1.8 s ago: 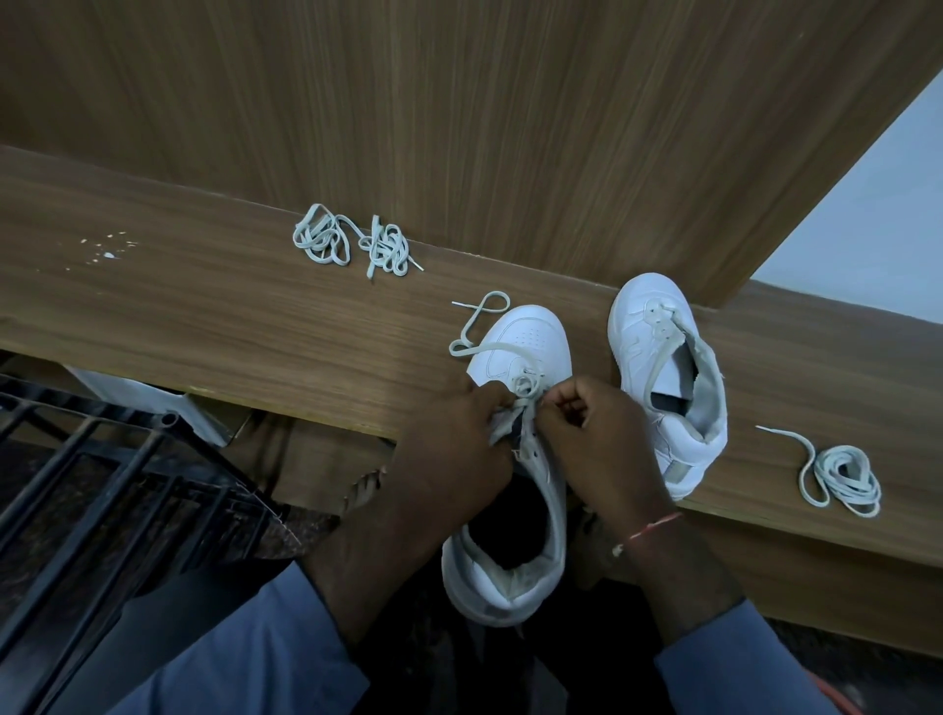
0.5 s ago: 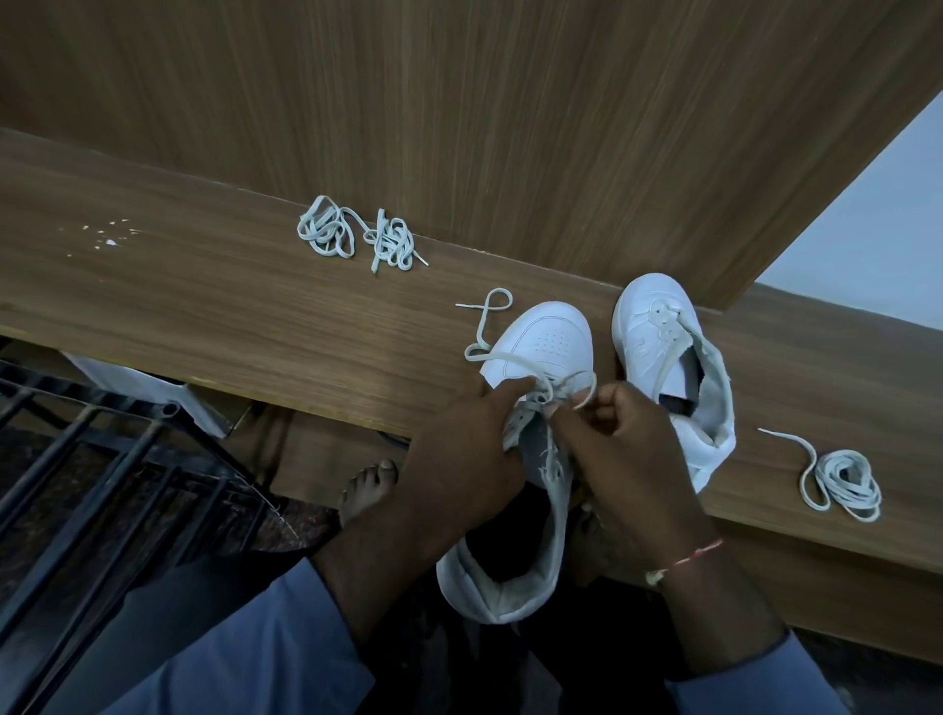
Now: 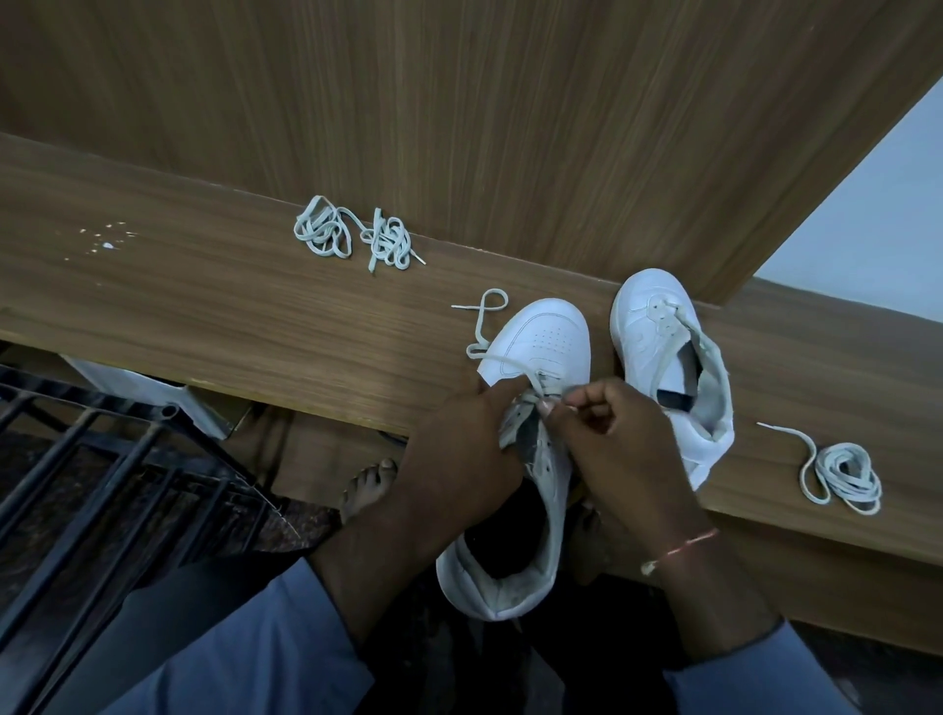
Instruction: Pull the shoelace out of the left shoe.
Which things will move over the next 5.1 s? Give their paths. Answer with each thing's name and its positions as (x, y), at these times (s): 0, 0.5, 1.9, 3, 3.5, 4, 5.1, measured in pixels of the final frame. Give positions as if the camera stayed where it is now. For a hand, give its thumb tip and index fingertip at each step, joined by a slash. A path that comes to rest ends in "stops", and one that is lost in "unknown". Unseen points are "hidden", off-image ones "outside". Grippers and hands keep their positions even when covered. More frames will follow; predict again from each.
white sneaker: (528, 457) (526, 456) (525, 456) (526, 458) (526, 457) (527, 461) (533, 421)
white shoelace: (530, 377) (546, 385) (548, 391) (561, 401) (597, 405) (457, 293) (443, 363)
left hand: (512, 436)/(529, 380) (507, 439)/(527, 370) (502, 439)/(530, 376) (505, 431)/(529, 368) (506, 435)/(530, 369) (512, 423)/(517, 387) (498, 403)/(492, 405)
right hand: (544, 395)/(560, 400) (596, 375)/(635, 343) (573, 397)/(563, 403) (563, 409)/(558, 387) (686, 317)/(672, 330) (367, 215)/(367, 195) (596, 391)/(581, 339)

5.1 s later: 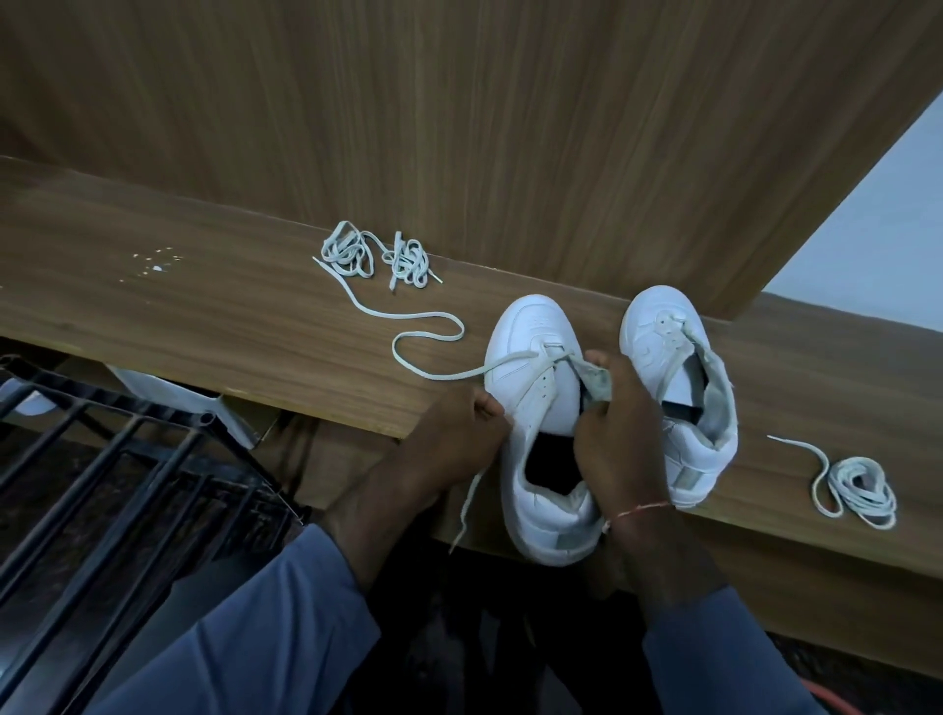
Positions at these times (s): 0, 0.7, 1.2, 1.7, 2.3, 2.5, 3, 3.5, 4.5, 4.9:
white sneaker: (542, 431) (550, 424) (550, 424) (545, 445) (540, 450) (539, 449) (531, 449) (536, 450) stops
white shoelace: (457, 374) (498, 354) (505, 359) (518, 367) (528, 368) (518, 368) (476, 387) (487, 391) (497, 388) (486, 392)
left hand: (509, 412)/(503, 414) (507, 358)/(557, 335) (537, 413)/(529, 335) (513, 457)/(568, 371) (523, 426)/(529, 387) (519, 431)/(529, 386) (525, 438)/(529, 352) (524, 440)/(538, 357) (521, 433)/(531, 362) (525, 429)/(530, 363)
right hand: (603, 402)/(588, 353) (513, 452)/(535, 395) (589, 356)/(579, 297) (556, 411)/(586, 355) (610, 359)/(614, 350) (577, 383)/(596, 425) (557, 363)/(537, 364) (592, 353)/(585, 356) (637, 303)/(643, 344) (565, 351)/(564, 370)

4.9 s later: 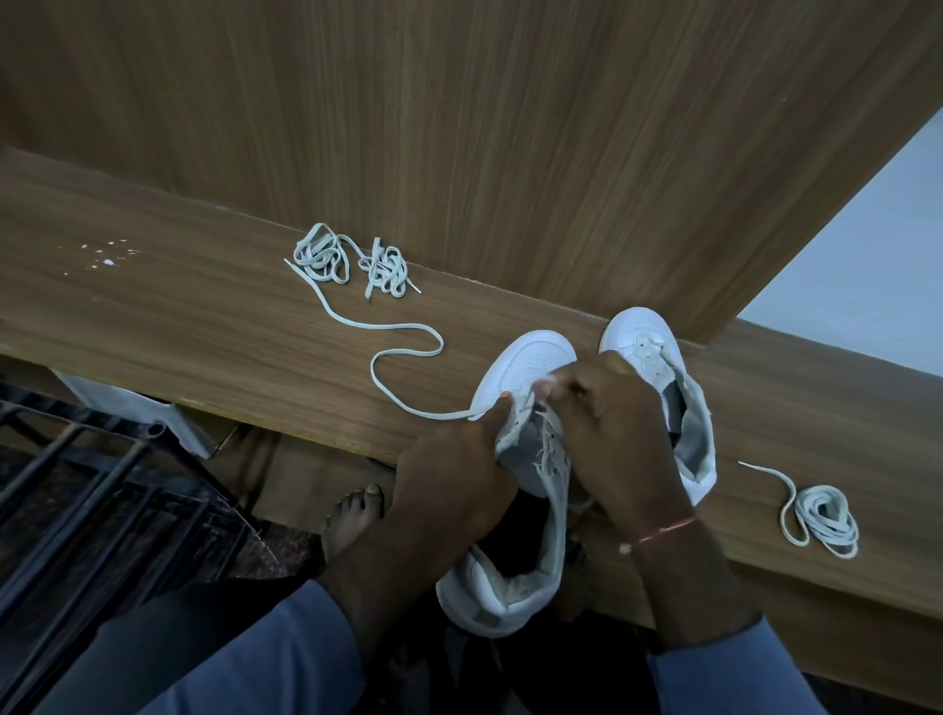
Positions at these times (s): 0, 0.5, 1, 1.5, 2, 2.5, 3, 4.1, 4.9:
white sneaker: (519, 481) (517, 481) (517, 482) (487, 470) (506, 470) (500, 490) (500, 490) (500, 490) (499, 478)
white shoelace: (464, 414) (467, 413) (470, 414) (495, 384) (462, 403) (492, 408) (461, 429) (469, 426) (447, 412)
left hand: (503, 453)/(510, 383) (498, 461)/(508, 384) (499, 452)/(506, 383) (451, 428)/(442, 375) (553, 462)/(552, 390) (437, 354)/(459, 357) (572, 482)/(602, 432) (626, 512)/(615, 549) (548, 458)/(543, 486)
right hand: (548, 374)/(546, 394) (540, 413)/(535, 399) (658, 329)/(662, 357) (577, 423)/(561, 391) (615, 390)/(569, 408) (582, 477)/(574, 516) (633, 449)/(610, 494) (783, 386)/(718, 431) (588, 447)/(591, 480)

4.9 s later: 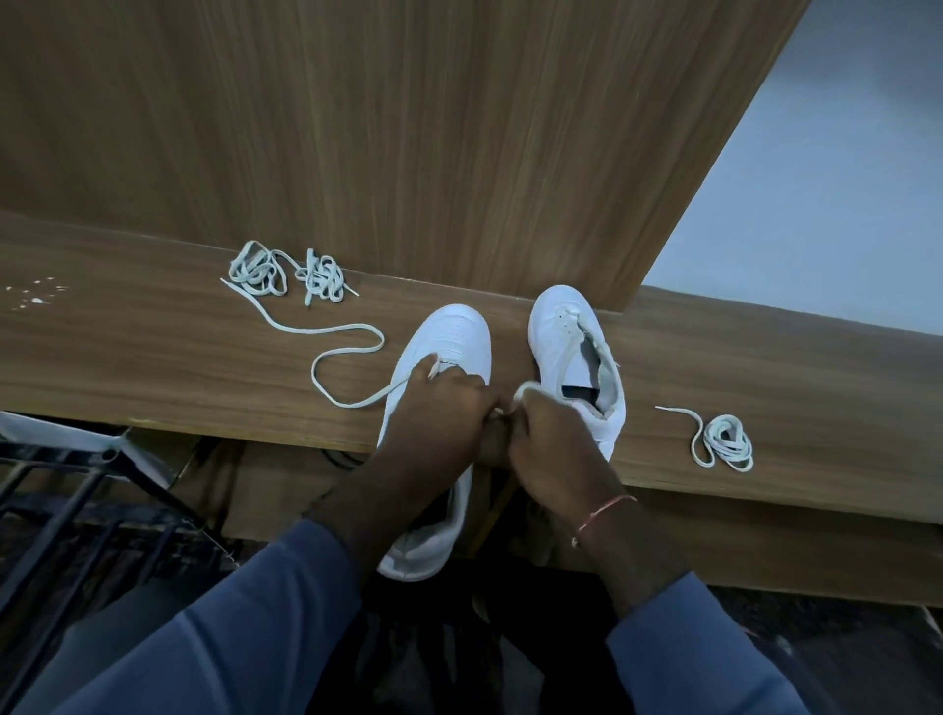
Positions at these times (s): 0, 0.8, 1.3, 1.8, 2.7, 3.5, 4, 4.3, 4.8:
white sneaker: (435, 439) (434, 444) (433, 444) (434, 444) (433, 445) (435, 455) (424, 456) (438, 433) (448, 377)
white shoelace: (386, 392) (490, 419) (500, 421) (525, 383) (517, 395) (520, 413) (511, 400) (508, 395) (546, 381)
left hand: (477, 417)/(480, 445) (473, 414)/(482, 433) (477, 422)/(484, 441) (482, 422)/(485, 439) (482, 418)/(483, 427) (484, 423)/(487, 432) (414, 405)/(390, 407) (410, 367)/(396, 388) (535, 374)/(562, 415)
right hand: (513, 405)/(517, 431) (500, 443)/(506, 469) (493, 424)/(504, 453) (496, 405)/(502, 413) (495, 386)/(495, 428) (517, 368)/(511, 416) (492, 392)/(466, 424) (482, 389)/(468, 432) (550, 349)/(567, 421)

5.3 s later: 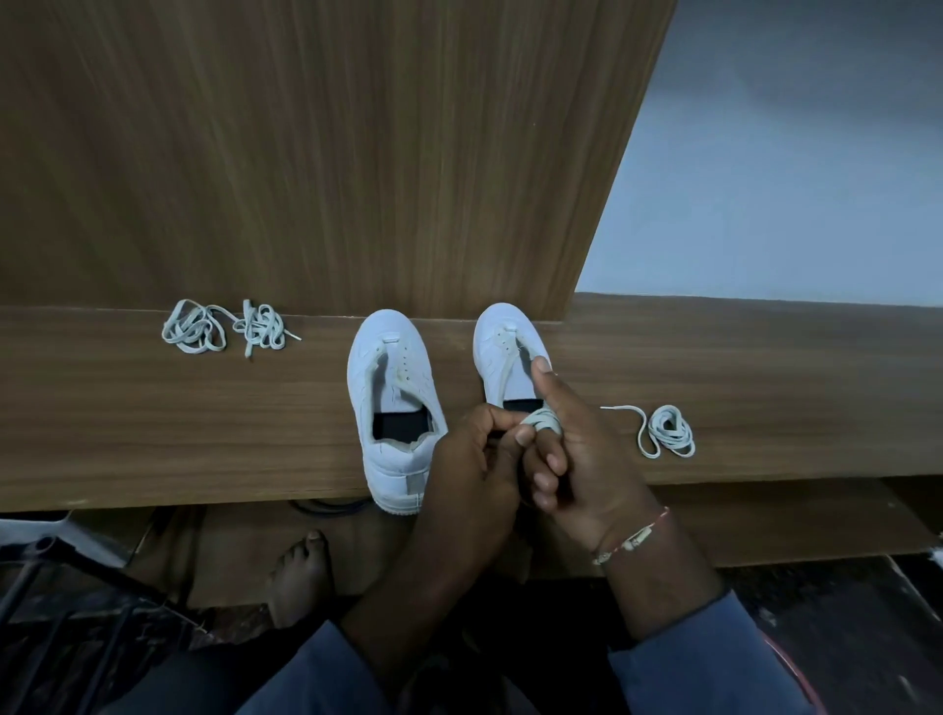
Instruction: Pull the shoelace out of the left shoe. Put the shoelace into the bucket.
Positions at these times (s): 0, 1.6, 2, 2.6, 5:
white shoelace: (541, 422) (607, 510) (619, 468) (598, 404) hidden
coiled white shoelace: (667, 431) (667, 431) (667, 431) (627, 412) hidden
left hand: (522, 423)/(534, 435) (598, 451)/(642, 482) (613, 430)/(621, 428) (604, 397)/(612, 414) unknown
right hand: (537, 359)/(560, 458) (609, 442)/(570, 468) (688, 450)/(684, 451) (640, 415)/(635, 412) unknown

